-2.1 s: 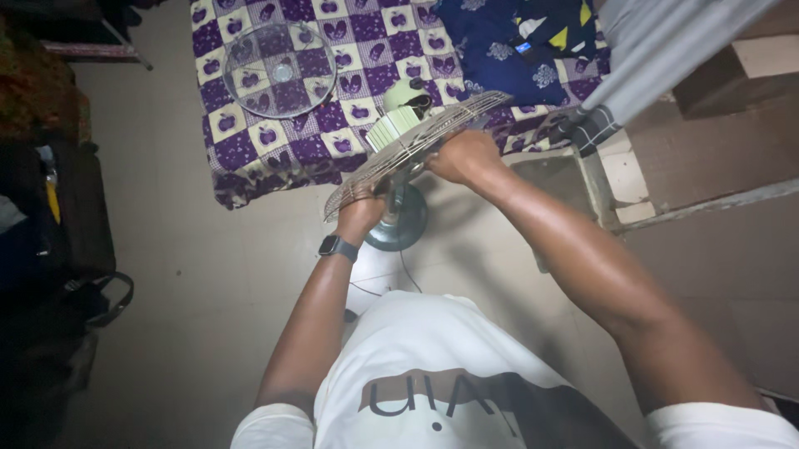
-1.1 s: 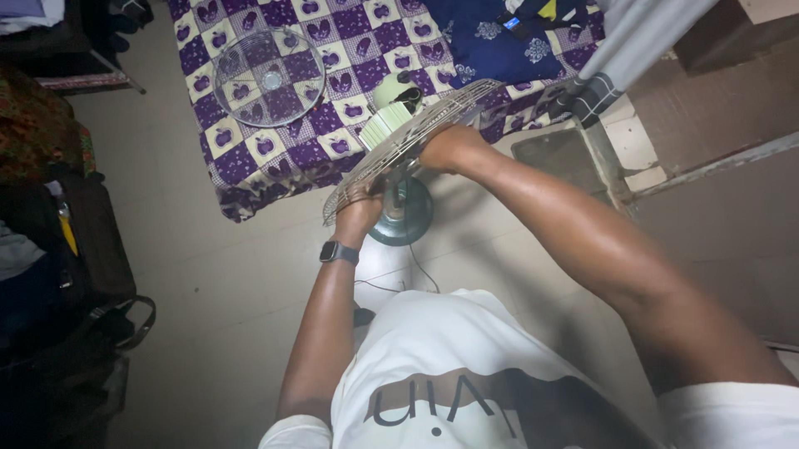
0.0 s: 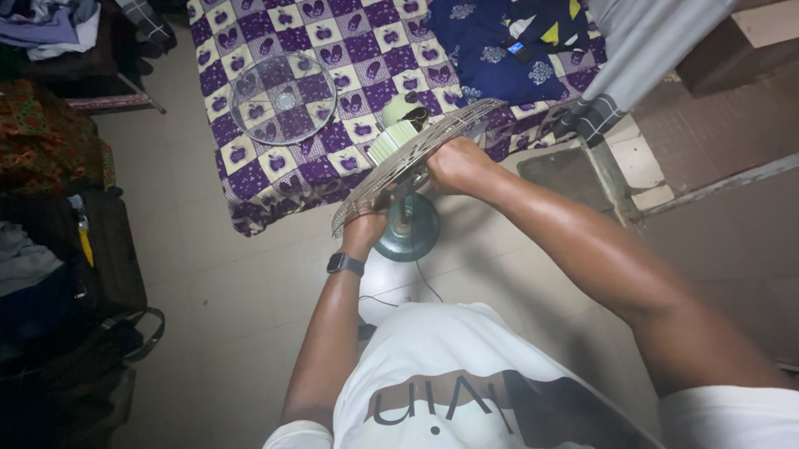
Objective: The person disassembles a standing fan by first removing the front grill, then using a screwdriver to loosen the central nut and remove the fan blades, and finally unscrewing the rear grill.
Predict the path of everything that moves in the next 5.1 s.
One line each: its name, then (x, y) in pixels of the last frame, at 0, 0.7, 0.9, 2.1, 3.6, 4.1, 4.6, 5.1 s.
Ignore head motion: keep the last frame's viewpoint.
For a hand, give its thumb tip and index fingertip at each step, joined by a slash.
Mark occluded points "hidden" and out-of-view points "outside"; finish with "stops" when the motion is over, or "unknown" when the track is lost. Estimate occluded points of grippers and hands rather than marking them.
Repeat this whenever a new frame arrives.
yellow-handled screwdriver: (428, 170) (431, 169) (426, 174) (431, 167) (432, 149) (441, 146) (423, 151) (428, 155)
black fan blades: (397, 190) (398, 186) (396, 189) (397, 195) (399, 184) (407, 180) (397, 178) (396, 173)
green standing fan with rear wire grill: (407, 157) (409, 153) (409, 157) (403, 163) (401, 153) (404, 154) (394, 152) (388, 158)
left hand: (391, 196)/(392, 186) (390, 195)/(392, 184) (390, 198)/(392, 186) (389, 202)/(390, 190) (386, 209)/(382, 184) (397, 200)/(395, 173) (395, 199)/(387, 169) (387, 195)/(387, 176)
right hand: (435, 170)/(435, 164) (430, 169)/(442, 163) (422, 170)/(433, 166) (430, 175)/(431, 159) (424, 147)/(449, 143) (437, 151)/(444, 137) (418, 153)/(431, 148) (426, 149)/(450, 155)

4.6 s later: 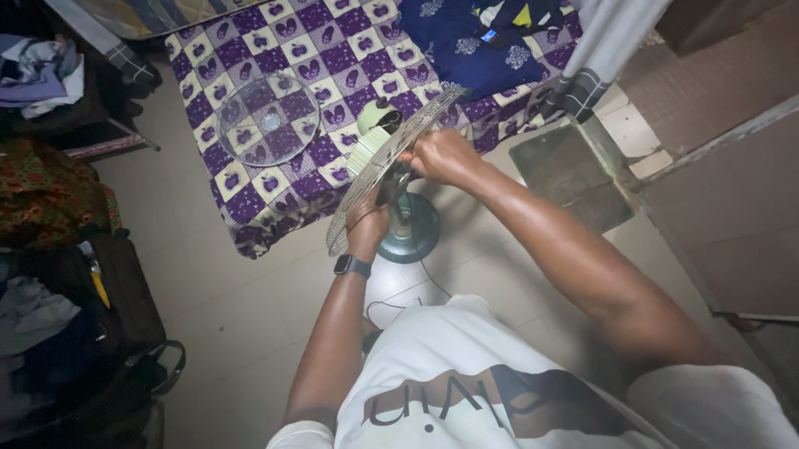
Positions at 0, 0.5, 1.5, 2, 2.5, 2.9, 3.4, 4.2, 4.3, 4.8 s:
yellow-handled screwdriver: (408, 157) (415, 160) (415, 161) (416, 174) (430, 184) (453, 181) (427, 196) (351, 232) (355, 237) (359, 249)
black fan blades: (388, 185) (386, 179) (385, 180) (386, 189) (389, 214) (412, 226) (412, 230) (322, 256) (324, 260) (323, 266)
green standing fan with rear wire grill: (383, 160) (377, 166) (382, 160) (386, 167) (393, 185) (417, 194) (404, 207) (322, 229) (325, 237) (325, 241)
left hand: (388, 205)/(378, 176) (378, 202)/(377, 183) (379, 194)/(377, 175) (375, 205)/(374, 189) (386, 230)/(385, 214) (413, 241)/(402, 227) (405, 235)/(396, 222) (335, 261)/(333, 251) (336, 259)/(331, 250) (342, 270)/(336, 258)
right hand: (403, 159)/(416, 153) (412, 154)/(438, 158) (418, 169)/(423, 152) (412, 181)/(428, 173) (426, 175)/(438, 174) (439, 175)/(454, 167) (426, 184)/(449, 180) (349, 240)/(374, 233) (353, 229)/(367, 219) (373, 254)/(368, 236)

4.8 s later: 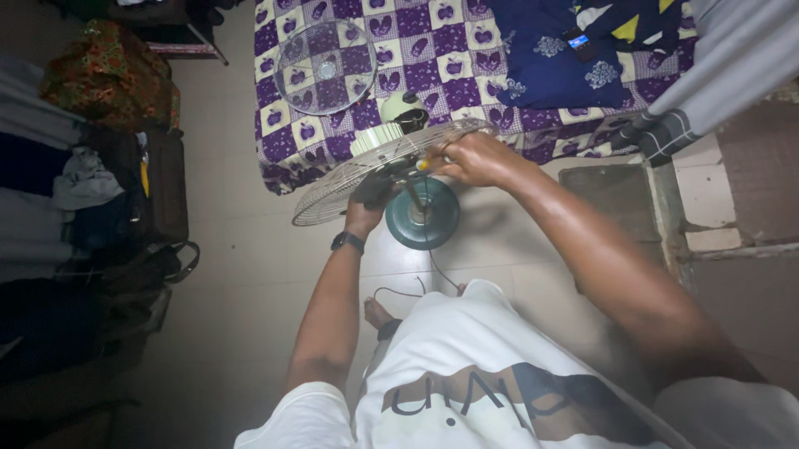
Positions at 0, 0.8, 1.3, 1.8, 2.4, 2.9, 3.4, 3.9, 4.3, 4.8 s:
green standing fan with rear wire grill: (386, 158) (393, 153) (392, 152) (393, 149) (389, 151) (389, 151) (390, 150) (391, 146) (398, 147) (403, 150)
right hand: (437, 170)/(434, 153) (448, 179)/(446, 163) (432, 159)/(438, 151) (417, 155)/(433, 153) (424, 168)/(455, 172) (430, 186)/(443, 170) (429, 178)/(450, 176) (426, 165)/(443, 166) (433, 154)/(443, 147) (416, 181)/(416, 168)

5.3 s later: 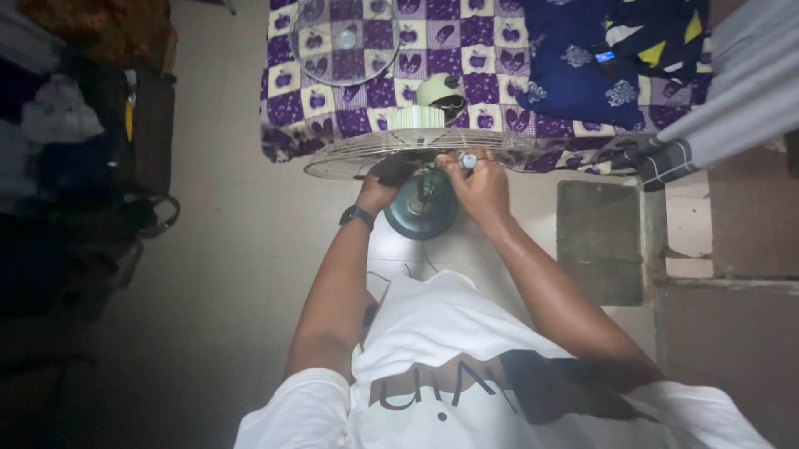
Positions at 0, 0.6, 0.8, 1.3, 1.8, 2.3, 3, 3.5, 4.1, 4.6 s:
yellow-handled screwdriver: (446, 161) (435, 160) (444, 152) (429, 168) (445, 162) (455, 167) (444, 178) (454, 171) (440, 162) (439, 162)
right hand: (445, 163)/(455, 162) (441, 172)/(443, 153) (452, 148)/(464, 132) (430, 167)/(431, 164) (443, 165)/(447, 167) (459, 178)/(474, 163) (445, 184)/(458, 184) (454, 169)/(457, 162) (447, 176)/(450, 172) (446, 169)/(449, 181)

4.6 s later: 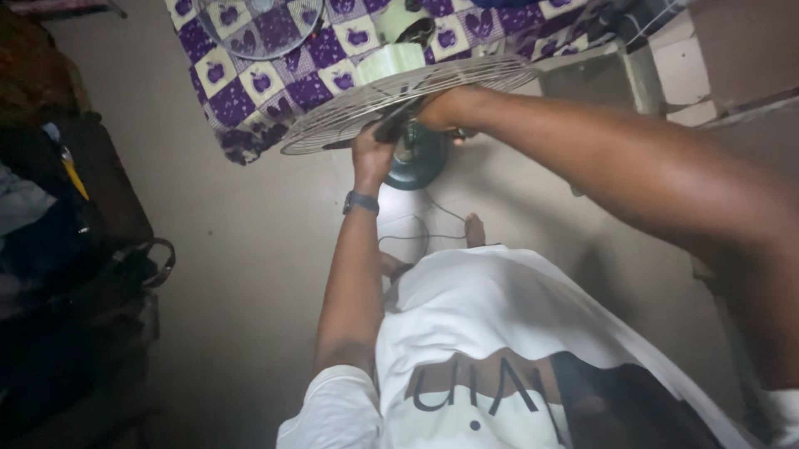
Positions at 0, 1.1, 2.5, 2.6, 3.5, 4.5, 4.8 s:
yellow-handled screwdriver: (421, 115) (491, 96) (474, 63) (473, 61) (466, 60) (472, 36) (486, 45)
black fan blades: (392, 123) (426, 127) (418, 95) (415, 82) (418, 95) (420, 59) (434, 54)
green standing fan with rear wire grill: (398, 90) (445, 84) (424, 66) (424, 54) (437, 56) (434, 26) (432, 30)
left hand: (399, 131)/(397, 119) (435, 128)/(438, 115) (430, 100)/(421, 88) (426, 98)/(422, 89) (415, 85)/(422, 79) (439, 87)/(438, 70) (428, 92)/(421, 60)
right hand: (430, 121)/(436, 133) (481, 97)/(488, 89) (465, 82)/(476, 40) (477, 67)/(495, 80) (484, 73)/(492, 74) (462, 44)/(469, 35) (490, 42)/(500, 28)

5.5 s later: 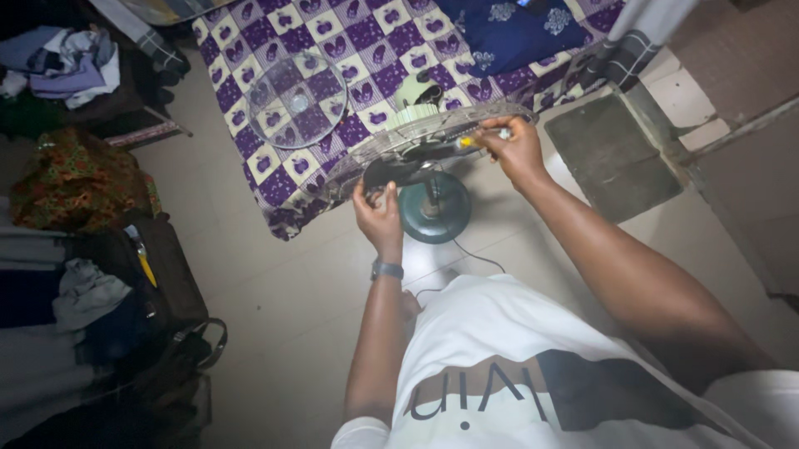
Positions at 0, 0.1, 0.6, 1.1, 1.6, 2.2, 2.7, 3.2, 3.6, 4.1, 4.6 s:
yellow-handled screwdriver: (467, 142) (461, 138) (453, 142) (451, 139) (429, 145) (445, 142) (449, 152) (443, 142) (444, 140) (454, 146) (458, 151)
black fan blades: (399, 167) (401, 163) (411, 160) (410, 158) (407, 164) (411, 158) (413, 156) (407, 158) (407, 167) (415, 164) (421, 156)
left hand: (393, 184)/(364, 176) (394, 177)/(372, 169) (389, 176)/(381, 165) (391, 174)/(381, 163) (397, 178)/(392, 158) (397, 176)/(401, 165) (397, 166)/(393, 155) (394, 166)/(393, 150) (392, 173)/(395, 167) (396, 175)/(404, 163) (409, 171)/(412, 153)
right hand: (476, 136)/(485, 128) (468, 134)/(479, 127) (456, 134)/(467, 126) (454, 128)/(465, 123) (427, 152)/(428, 139) (446, 153)/(451, 140) (450, 156)/(475, 157) (461, 158)/(448, 153) (443, 153)/(448, 146) (450, 152)/(463, 145) (454, 157)/(462, 143)

